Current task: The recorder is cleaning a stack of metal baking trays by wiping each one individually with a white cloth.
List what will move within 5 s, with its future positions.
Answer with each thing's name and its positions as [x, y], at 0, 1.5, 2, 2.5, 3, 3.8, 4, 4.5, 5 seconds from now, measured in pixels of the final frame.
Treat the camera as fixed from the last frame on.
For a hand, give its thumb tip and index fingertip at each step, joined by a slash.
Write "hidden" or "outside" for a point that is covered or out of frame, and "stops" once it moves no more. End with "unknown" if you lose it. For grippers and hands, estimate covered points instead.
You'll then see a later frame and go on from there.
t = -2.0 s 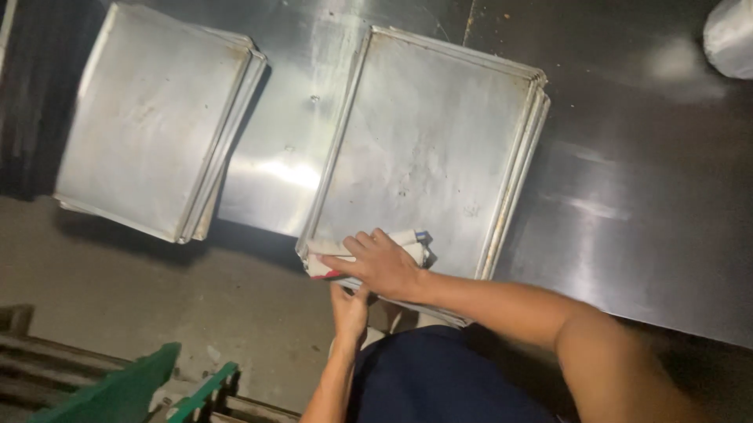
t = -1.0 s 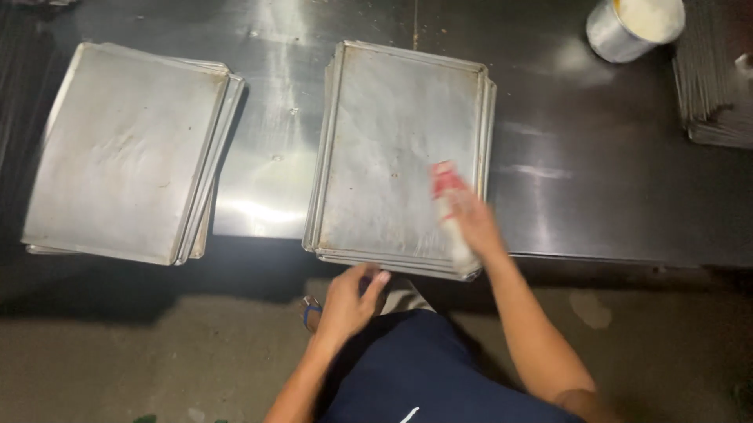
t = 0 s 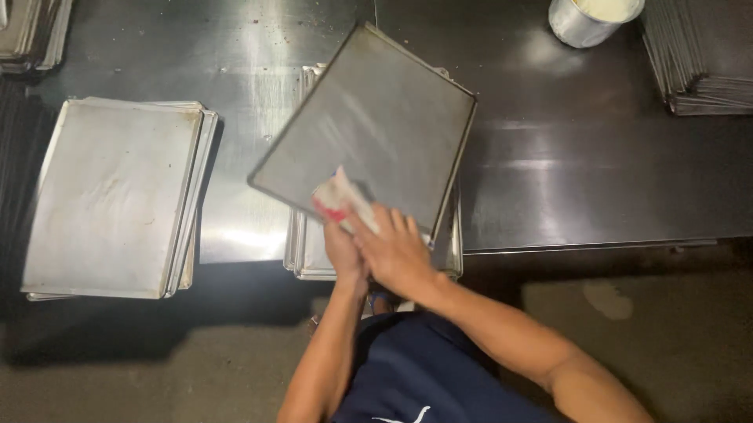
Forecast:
white cloth with red print: [351, 206] [408, 131] [309, 133] [213, 189] [199, 174] [210, 156] [193, 136] [359, 132] [296, 205]
metal baking tray: [371, 135] [302, 186] [76, 167] [130, 158] [167, 158] [157, 169] [124, 174] [111, 164] [111, 164]
metal baking tray with rust spots: [382, 229] [382, 229] [382, 229] [382, 229] [382, 229] [382, 229] [382, 229] [382, 229] [227, 185]
left hand: [328, 206]/[350, 201] [274, 275]/[277, 264] [46, 235]/[60, 203] [115, 208]/[99, 177] [91, 146]/[70, 153] [87, 153]/[64, 152] [61, 167]/[25, 159] [306, 253]/[314, 255] [285, 232]/[287, 233]
right hand: [359, 243]/[347, 206] [410, 146]/[408, 106] [302, 128]/[310, 100] [207, 178]/[222, 164] [195, 165]/[211, 151] [196, 143]/[208, 130] [188, 130]/[195, 106] [358, 152]/[359, 120] [297, 227]/[288, 199]

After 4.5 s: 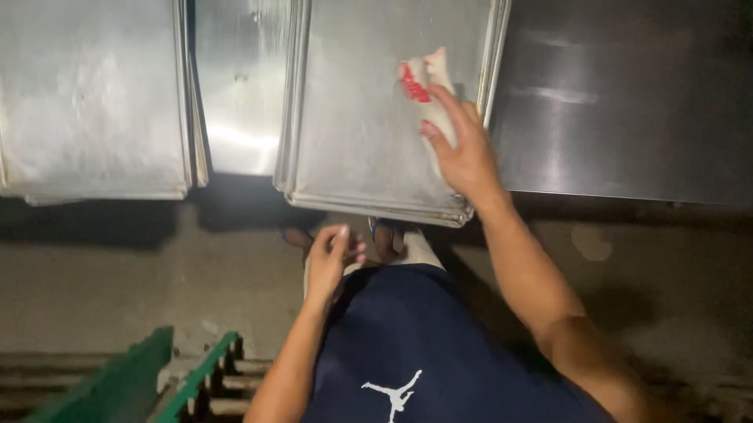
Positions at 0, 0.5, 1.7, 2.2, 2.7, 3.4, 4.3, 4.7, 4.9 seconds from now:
white cloth with red print: [432, 103] [337, 178] [396, 64] outside [347, 87] [496, 236] [383, 81] [392, 20] [384, 166]
metal baking tray with rust spots: [394, 82] [374, 117] [394, 91] [397, 95] [398, 101] [414, 101] [423, 90] [417, 82] [419, 78]
left hand: [343, 230]/[349, 230] [319, 205]/[321, 203] [360, 211]/[343, 204] [356, 208]/[343, 204] [372, 207]/[362, 206] [386, 208]/[377, 206] [382, 208]/[368, 202] [378, 205]/[367, 200] [374, 218]/[372, 222]
right hand: [426, 130]/[434, 88] [337, 203]/[329, 171] [390, 77]/[378, 51] outside [335, 103]/[326, 83] [477, 242]/[479, 215] [384, 84]/[350, 81] [376, 35]/[363, 11] [388, 189]/[365, 161]

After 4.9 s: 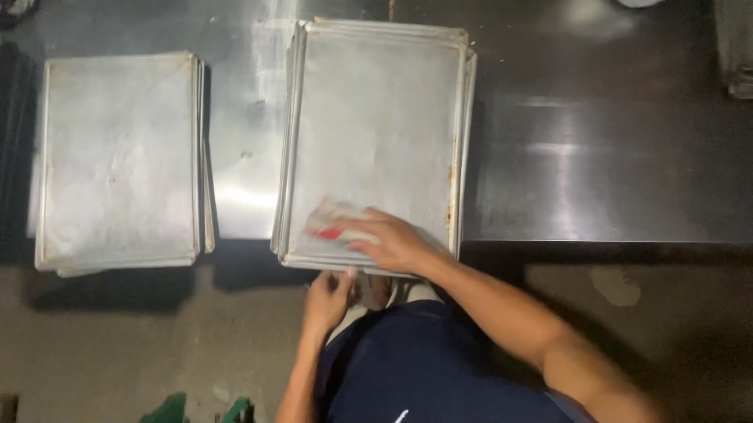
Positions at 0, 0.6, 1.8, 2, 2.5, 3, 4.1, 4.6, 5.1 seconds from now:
white cloth with red print: [347, 228] [584, 249] [339, 146] [328, 112] [427, 187] [449, 197] [468, 33] [345, 202] [383, 226]
metal baking tray with rust spots: [376, 147] [445, 145] [390, 229] [363, 217] [94, 151] [140, 165] [116, 143] stops
stained metal baking tray: hidden [426, 102] [426, 102] [426, 102] [426, 102] [426, 102] [390, 140] [390, 138] [375, 136]
left hand: [347, 271]/[348, 275] [439, 278]/[449, 235] [372, 327]/[361, 294] [324, 307]/[326, 282] [66, 283]/[26, 252] [159, 266]/[154, 231] [341, 255]/[339, 254] [339, 254]/[332, 245] [333, 242]/[324, 236]
right hand: [350, 249]/[330, 223] [591, 244]/[594, 199] [340, 162]/[313, 159] [321, 125]/[330, 115] [418, 192]/[429, 155] [439, 207]/[466, 172] [444, 53]/[437, 32] [337, 212]/[308, 188] unknown

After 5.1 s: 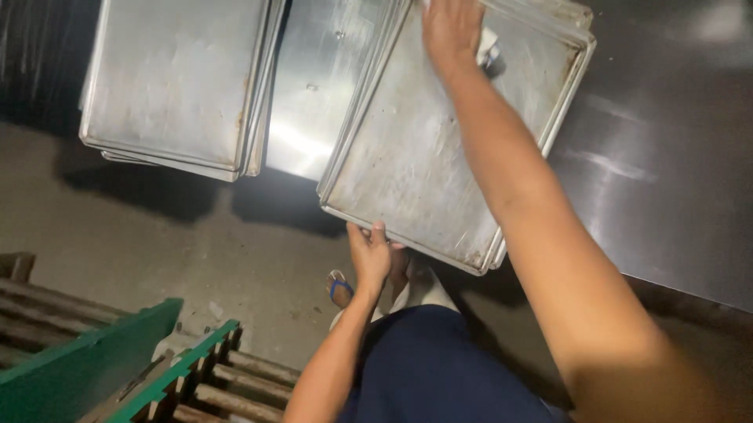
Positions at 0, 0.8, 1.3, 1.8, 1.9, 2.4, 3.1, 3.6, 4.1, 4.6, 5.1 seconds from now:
white cloth with red print: [438, 222] [488, 280] [582, 80] [616, 206] [601, 256] [423, 238] [492, 102] [428, 19] [490, 173] [536, 217] [514, 171]
stained metal baking tray: [453, 129] [448, 123] [458, 131] [460, 136] [456, 140] [366, 105] [392, 198] [414, 195] [230, 131] [182, 81] [192, 51]
left hand: [378, 221]/[369, 213] [390, 214]/[375, 200] [390, 226]/[374, 210] [421, 260]/[451, 223] [417, 244]/[456, 219] [346, 235]/[365, 229] [353, 283]/[350, 254] [377, 288]/[368, 259] [245, 267]/[247, 262] [156, 164]/[184, 138] [288, 209]/[288, 204]

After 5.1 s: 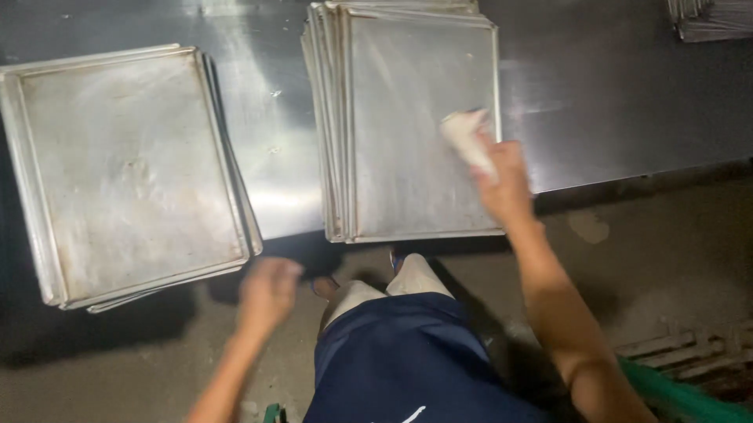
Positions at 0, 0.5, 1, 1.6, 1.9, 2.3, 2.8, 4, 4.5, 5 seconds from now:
white cloth with red print: [473, 143] [432, 223] [487, 8] outside [369, 52] [432, 246] [480, 116] [398, 178] [594, 252] [448, 277]
metal baking tray: [426, 127] [390, 137] [399, 136] [421, 139] [409, 136] [408, 119] [400, 130] [427, 147] [405, 162] [414, 186]
left hand: [294, 267]/[290, 263] [390, 244]/[388, 246] [403, 234]/[402, 237] [402, 236]/[398, 234] [394, 241]/[388, 237] [406, 248]/[385, 231] [397, 238]/[369, 233] [414, 262]/[373, 250] [433, 269]/[454, 238] [396, 286]/[409, 247]
right hand: [474, 174]/[480, 141] [432, 242]/[418, 214] [478, 31]/[470, 17] [378, 9]/outside [357, 73]/[345, 38] [428, 264]/[413, 238] [468, 127]/[472, 100] [396, 195]/[375, 161] [600, 257]/[600, 222] [448, 296]/[436, 267]

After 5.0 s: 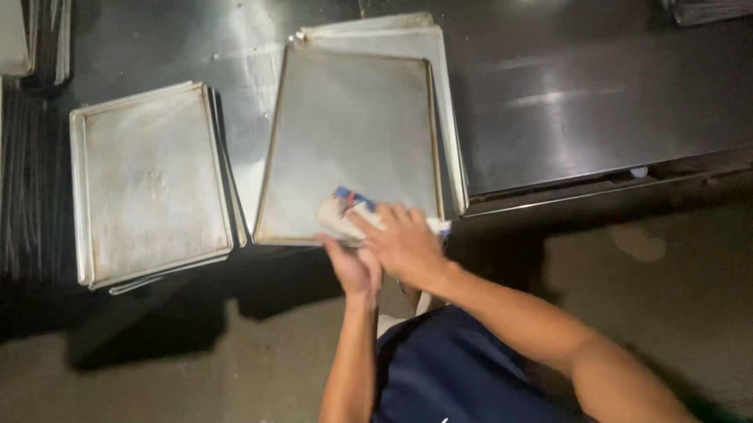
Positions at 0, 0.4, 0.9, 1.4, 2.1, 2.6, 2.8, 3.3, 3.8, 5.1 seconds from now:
white cloth with red print: [371, 220] [433, 38] [337, 103] [334, 68] [483, 127] [438, 110] [398, 146] [392, 179] [391, 136] hidden
metal baking tray: [353, 150] [375, 151] [387, 164] [235, 201] [139, 158] [143, 149] stops
metal baking tray: [394, 49] [394, 49] [394, 49] [394, 49] [394, 49] [394, 49] [394, 49] [383, 104] [377, 98] [371, 81]
left hand: [325, 227]/[343, 198] [365, 247]/[358, 240] [384, 262]/[369, 247] [254, 307]/[248, 300] [158, 245]/[179, 209] [278, 240]/[277, 236] [366, 236]/[368, 234] [375, 211]/[375, 214] [383, 200]/[370, 197] [377, 196]/[369, 194]
right hand: [374, 240]/[357, 209] [425, 57]/[416, 35] [328, 118]/[317, 112] [350, 91]/[341, 59] [477, 122]/[496, 99] [438, 128]/[448, 91] [408, 165]/[399, 134] [390, 197]/[381, 168] [399, 146]/[384, 123] unknown

